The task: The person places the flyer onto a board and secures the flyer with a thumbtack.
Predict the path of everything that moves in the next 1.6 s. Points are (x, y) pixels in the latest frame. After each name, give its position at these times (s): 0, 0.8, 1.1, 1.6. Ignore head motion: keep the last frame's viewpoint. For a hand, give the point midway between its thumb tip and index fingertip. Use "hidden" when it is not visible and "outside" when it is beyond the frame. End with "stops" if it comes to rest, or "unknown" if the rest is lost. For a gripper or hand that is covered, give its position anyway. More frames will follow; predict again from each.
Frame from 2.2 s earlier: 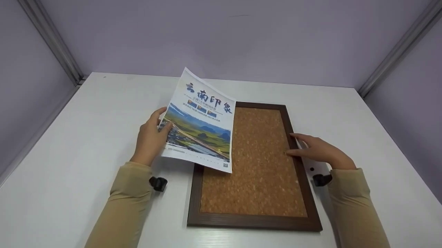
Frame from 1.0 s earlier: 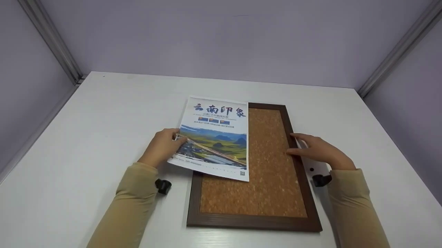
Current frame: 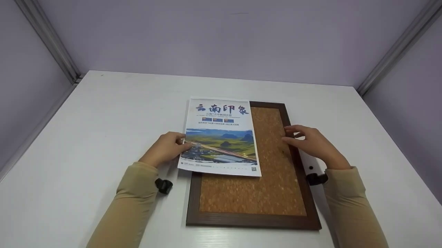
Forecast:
right hand: (283, 133) (272, 128) (269, 130) (267, 130)

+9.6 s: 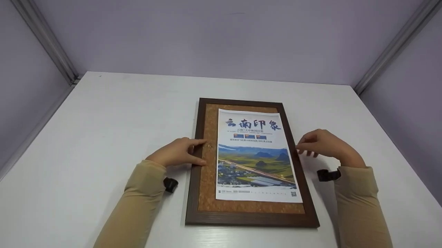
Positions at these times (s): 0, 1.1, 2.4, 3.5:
small black thumbtack: (298, 149) (290, 132) (282, 118) (270, 108)
right hand: (296, 148) (291, 131) (284, 115) (270, 107)

